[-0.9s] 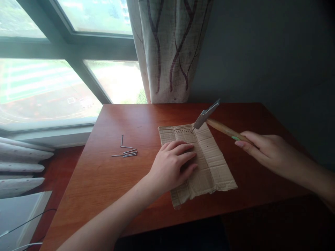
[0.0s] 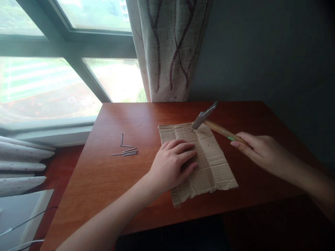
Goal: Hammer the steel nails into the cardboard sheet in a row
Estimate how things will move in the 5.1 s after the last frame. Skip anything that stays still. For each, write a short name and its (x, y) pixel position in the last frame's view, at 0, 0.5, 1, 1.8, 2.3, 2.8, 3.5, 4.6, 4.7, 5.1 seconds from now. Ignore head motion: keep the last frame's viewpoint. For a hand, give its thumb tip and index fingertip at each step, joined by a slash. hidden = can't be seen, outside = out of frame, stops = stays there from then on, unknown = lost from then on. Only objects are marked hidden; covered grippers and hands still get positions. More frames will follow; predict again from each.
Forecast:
wooden-handled hammer: (221, 130) (220, 131) (225, 130) (235, 131) (241, 130) (239, 129) (237, 129) (235, 129) stops
steel nail: (117, 154) (117, 154) (117, 154) (117, 154) hidden hidden hidden (130, 152) (130, 150) (187, 127)
left hand: (197, 163)/(198, 154) (197, 164)/(198, 155) (196, 164)/(198, 155) (197, 163)/(198, 154) (128, 149)/(130, 145) (117, 156)/(123, 154) (132, 145)/(136, 143) (129, 153)/(130, 154) (135, 150)/(136, 150) (187, 130)/(190, 129)
right hand: (231, 143)/(244, 151) (229, 144)/(240, 152) (232, 145)/(241, 153) (238, 146)/(242, 156) (234, 140)/(237, 151) (233, 141)/(234, 148) (231, 141)/(231, 149) stops

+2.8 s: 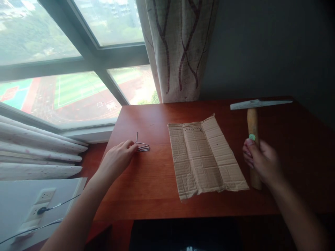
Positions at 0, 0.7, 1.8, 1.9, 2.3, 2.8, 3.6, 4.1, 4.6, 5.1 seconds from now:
wooden-handled hammer: (253, 128) (250, 128) (247, 127) (246, 127) (244, 127) (244, 127) (244, 127) (241, 125) (232, 123) (233, 124)
steel nail: hidden hidden (143, 148) (143, 146) (195, 125) (196, 124) (198, 124) (203, 120) (199, 124) (199, 125)
left hand: (133, 151)/(137, 150) (144, 141)/(147, 140) (142, 149)/(143, 150) (146, 146)/(148, 146) (193, 128)/(196, 127) stops
right hand: (246, 140)/(247, 148) (242, 140)/(243, 149) (241, 140)/(243, 148) (241, 140)/(242, 148) (240, 139)/(241, 148) (241, 139)/(242, 149) (240, 139)/(240, 147) (249, 141)/(246, 148) (247, 133)/(263, 148) (246, 135)/(256, 149)

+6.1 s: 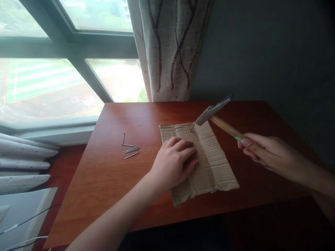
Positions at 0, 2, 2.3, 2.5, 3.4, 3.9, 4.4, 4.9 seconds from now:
wooden-handled hammer: hidden (226, 128) (222, 131) (221, 131) (217, 132) (221, 131) (225, 130) (241, 124)
left hand: (196, 159)/(197, 152) (196, 160)/(197, 153) (196, 160)/(197, 153) (196, 160)/(198, 153) (196, 160)/(197, 153) (196, 160)/(197, 153) (195, 159)/(197, 153) (178, 148)/(182, 144)

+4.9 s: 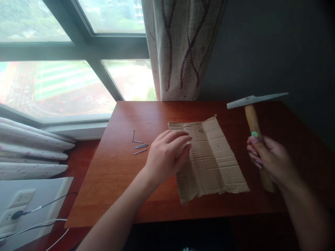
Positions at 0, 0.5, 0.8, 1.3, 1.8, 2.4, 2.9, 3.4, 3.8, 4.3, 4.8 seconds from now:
wooden-handled hammer: (253, 124) (257, 123) (258, 124) (258, 125) (258, 124) (257, 124) (248, 125) (236, 126) (237, 119) (231, 125) (239, 123)
steel nail: (141, 151) (140, 152) (141, 150) (177, 133) (195, 124) (195, 125) (196, 125) (198, 125) (199, 124) (198, 126) (199, 127)
left hand: (186, 146)/(190, 142) (138, 153)/(142, 151) (140, 150)/(143, 152) (180, 137)/(178, 135) (195, 126)/(195, 126) (195, 127)/(196, 127) (194, 129)/(197, 128) (195, 128)/(198, 128) (196, 128)/(198, 128) (195, 129)/(197, 129) (200, 147)/(203, 143)
right hand: (250, 137)/(248, 145) (247, 135)/(248, 143) (247, 136)/(246, 144) (249, 136)/(246, 144) (249, 136)/(246, 143) (248, 136)/(245, 143) (243, 137)/(242, 145) (250, 140)/(264, 152) (246, 134)/(264, 146) (244, 137)/(261, 150) (251, 139)/(263, 150)

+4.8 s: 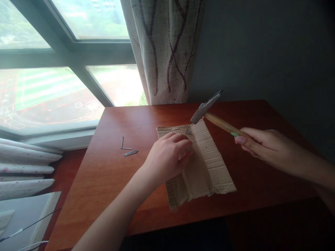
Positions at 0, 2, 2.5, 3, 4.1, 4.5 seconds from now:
wooden-handled hammer: (224, 125) (217, 130) (221, 129) (213, 132) (214, 133) (222, 127)
left hand: (189, 151)/(192, 146) (195, 163)/(195, 158) stops
right hand: (234, 140)/(247, 150) (229, 145)/(248, 155) (229, 143)/(239, 153) (223, 144)/(241, 156) (223, 145)/(240, 156) (231, 142)/(240, 152)

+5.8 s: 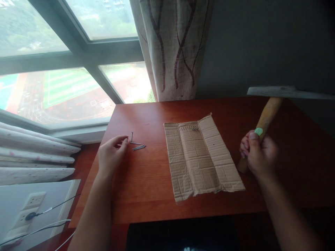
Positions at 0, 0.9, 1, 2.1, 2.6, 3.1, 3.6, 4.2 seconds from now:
wooden-handled hammer: (264, 121) (267, 120) (265, 120) (269, 120) (265, 119) (267, 119) (259, 117) (229, 119)
steel nail: (132, 137) (132, 131) (133, 128) (187, 126) (187, 125) (187, 126) (188, 126) (191, 124)
left hand: (128, 140)/(128, 138) (132, 134)/(132, 133) (137, 129)/(135, 129) (190, 126)/(190, 126) stops
right hand: (251, 132)/(249, 140) (253, 133)/(248, 140) (252, 134)/(247, 140) (255, 134)/(249, 139) (252, 134)/(246, 139) (253, 134)/(247, 138) (247, 132)/(243, 137) (244, 135)/(258, 145)

